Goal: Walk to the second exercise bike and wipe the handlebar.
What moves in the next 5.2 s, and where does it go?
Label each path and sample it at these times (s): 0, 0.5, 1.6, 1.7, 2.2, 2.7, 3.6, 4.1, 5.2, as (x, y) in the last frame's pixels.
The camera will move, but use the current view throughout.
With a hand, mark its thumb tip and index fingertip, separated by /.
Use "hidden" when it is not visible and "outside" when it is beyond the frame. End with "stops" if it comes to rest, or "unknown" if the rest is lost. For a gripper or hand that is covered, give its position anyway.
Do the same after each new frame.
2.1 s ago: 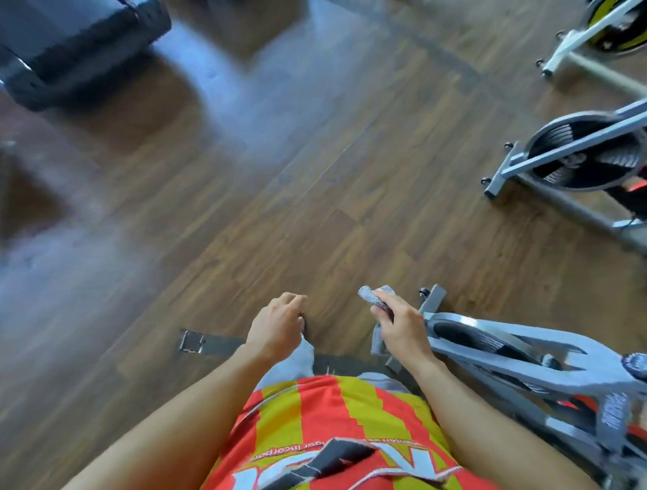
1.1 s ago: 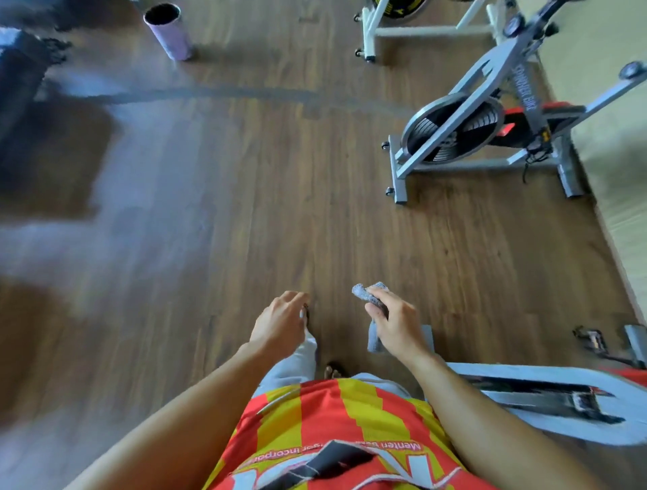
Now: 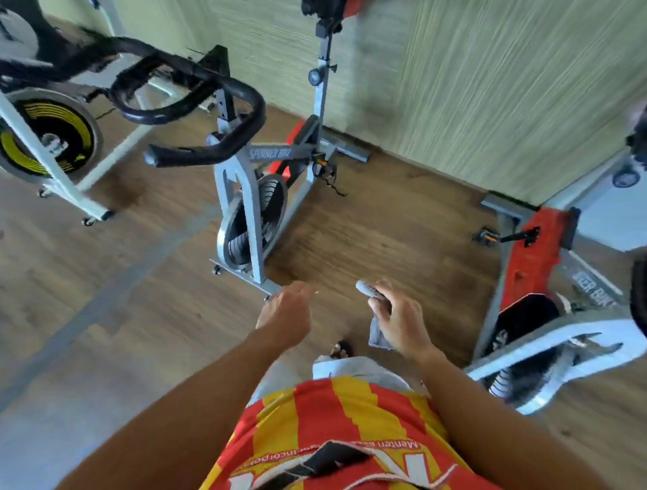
small grey cleaning cloth: (375, 301) (453, 260) outside outside outside outside outside outside outside
left hand: (305, 304)/(318, 287) (395, 230)/(416, 225) outside outside outside outside outside (646, 282)/outside (638, 278)/outside
right hand: (376, 300)/(373, 286) (448, 264)/(456, 258) outside outside outside outside outside outside outside

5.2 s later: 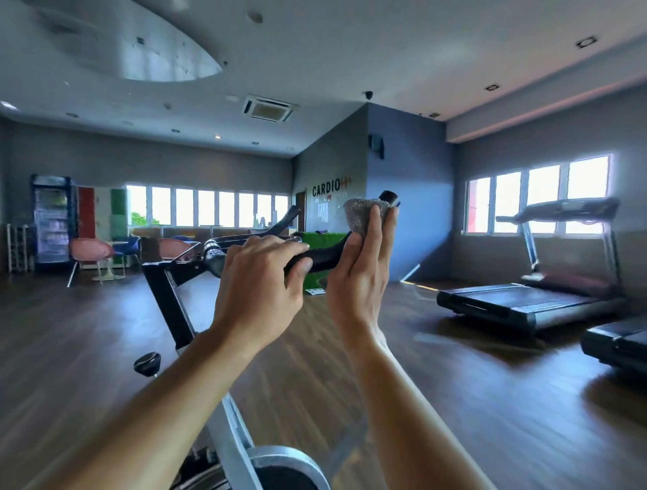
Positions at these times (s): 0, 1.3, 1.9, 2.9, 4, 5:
small grey cleaning cloth: (362, 214) (385, 204) (328, 236) (333, 237) (282, 250) (244, 252)
left hand: (307, 259)/(306, 247) (309, 259)/(307, 246) (308, 257)/(309, 245) (272, 276)/(276, 259) (210, 280)/(239, 259) (214, 277)/(235, 254)
right hand: (362, 232)/(380, 207) (381, 218)/(403, 196) (341, 253)/(330, 231) (329, 238)/(334, 249) (281, 240)/(292, 257) (229, 259)/(251, 260)

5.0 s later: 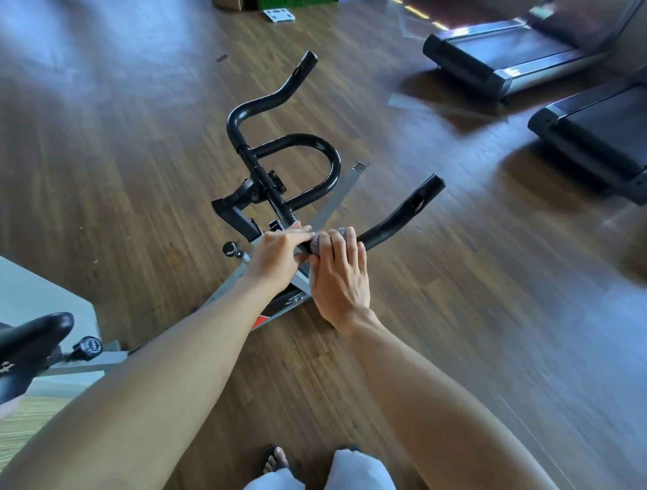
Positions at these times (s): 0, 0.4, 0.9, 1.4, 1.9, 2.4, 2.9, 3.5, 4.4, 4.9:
small grey cleaning cloth: (323, 238) (356, 234) (363, 238) (366, 238) (360, 240) (349, 242) (337, 235) (325, 249) (330, 241) (331, 259)
left hand: (307, 258)/(310, 228) (321, 257)/(315, 235) (319, 258)/(319, 240) (319, 260)/(323, 246) (317, 258)/(322, 245) (313, 255)/(318, 240) (311, 254)/(316, 240) (318, 259)/(319, 243) (311, 255)/(312, 230) (311, 243)/(307, 227)
right hand: (321, 256)/(327, 239) (351, 253)/(351, 228) (359, 253)/(370, 229) (359, 250)/(376, 230) (355, 253)/(374, 229) (344, 250)/(359, 236) (334, 234)/(345, 240) (325, 262)/(338, 235) (331, 249)/(337, 239) (343, 245)/(341, 223)

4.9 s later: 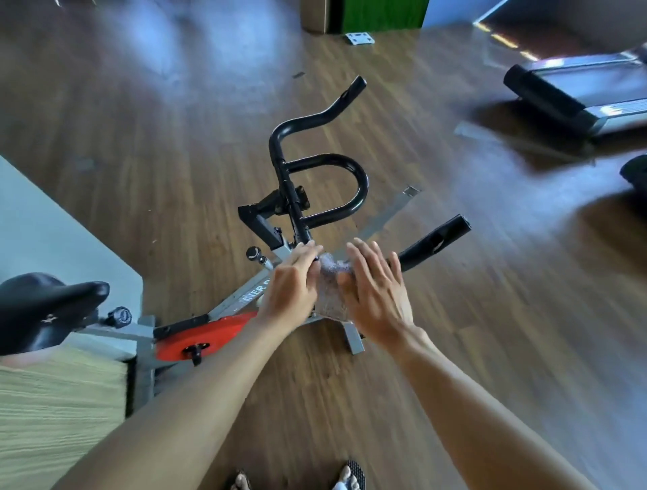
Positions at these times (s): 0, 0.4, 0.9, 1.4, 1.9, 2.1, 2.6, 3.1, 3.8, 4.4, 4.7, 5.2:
small grey cleaning cloth: (333, 283) (326, 257) (320, 253) (318, 245) (321, 252) (320, 245) (335, 269) (344, 274) (329, 270) (313, 265) (322, 270) (315, 271)
left hand: (315, 263)/(316, 246) (359, 272)/(347, 252) (351, 277)/(349, 265) (337, 272)/(336, 268) (316, 249)/(323, 246) (317, 248)/(326, 246) (331, 272)/(335, 254) (338, 283)/(340, 254) (328, 275)/(321, 255) (309, 276)/(309, 241) (315, 280)/(315, 246) (308, 283)/(317, 248)
right hand: (346, 271)/(350, 248) (374, 275)/(370, 261) (371, 279)/(364, 263) (371, 280)/(365, 262) (372, 280)/(365, 261) (372, 280)/(365, 260) (369, 277)/(365, 260) (365, 277)/(365, 260) (365, 272)/(358, 267) (364, 272)/(358, 262) (362, 274)/(354, 272) (363, 272)/(356, 266)

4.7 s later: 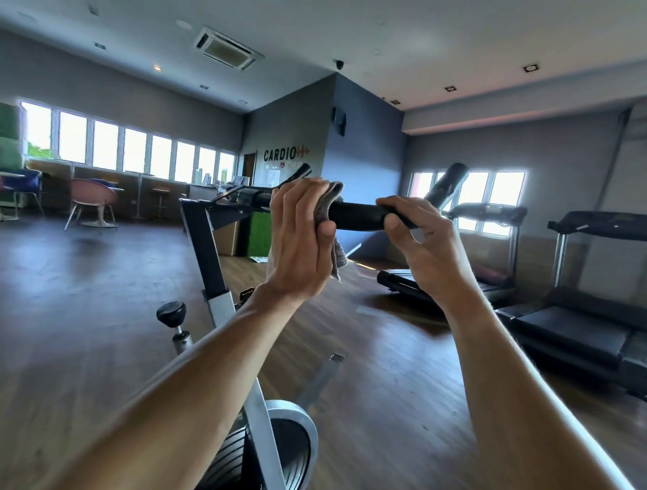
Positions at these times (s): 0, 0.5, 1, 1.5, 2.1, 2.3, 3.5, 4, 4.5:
small grey cleaning cloth: (329, 210) (321, 207) (331, 203) (324, 202) (334, 211) (340, 207) (375, 202) (356, 202) (366, 178)
left hand: (323, 216)/(316, 180) (317, 208)/(319, 179) (330, 197)/(335, 187) (317, 192)/(317, 188) (334, 204)/(326, 211) (354, 204)/(341, 219) (323, 209)/(322, 207) (323, 198)/(323, 203) (336, 192)/(330, 187)
right hand: (384, 216)/(377, 199) (383, 215)/(375, 200) (384, 215)/(374, 200) (386, 217)/(379, 203) (398, 218)/(397, 214) (403, 227)/(398, 211) (375, 187)/(374, 211) (359, 198)/(357, 206) (380, 175)/(370, 176)

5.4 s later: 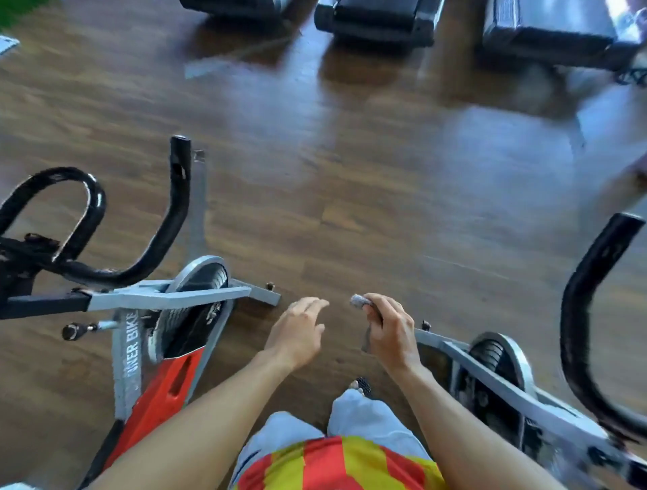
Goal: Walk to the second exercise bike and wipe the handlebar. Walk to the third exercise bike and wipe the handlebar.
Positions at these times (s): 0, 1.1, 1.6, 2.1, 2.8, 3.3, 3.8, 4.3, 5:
small grey cleaning cloth: (361, 306) (626, 250) (576, 271) (632, 265) (646, 240) (631, 233) outside outside (639, 252)
left hand: (327, 321)/(332, 298) (538, 231)/(579, 221) (596, 239)/(636, 240) (589, 303)/(617, 297) (606, 275)/(629, 274) (605, 280)/(615, 281) (611, 266)/(622, 272) (620, 263)/(637, 273) (613, 251)/outside
right hand: (372, 309)/(367, 304) (629, 255)/outside (623, 286)/(645, 285) (575, 326)/(594, 318) (566, 326)/(595, 324) (565, 325)/(598, 326) (567, 326)/(598, 326) (566, 327)/(600, 324) (558, 321)/(601, 325)

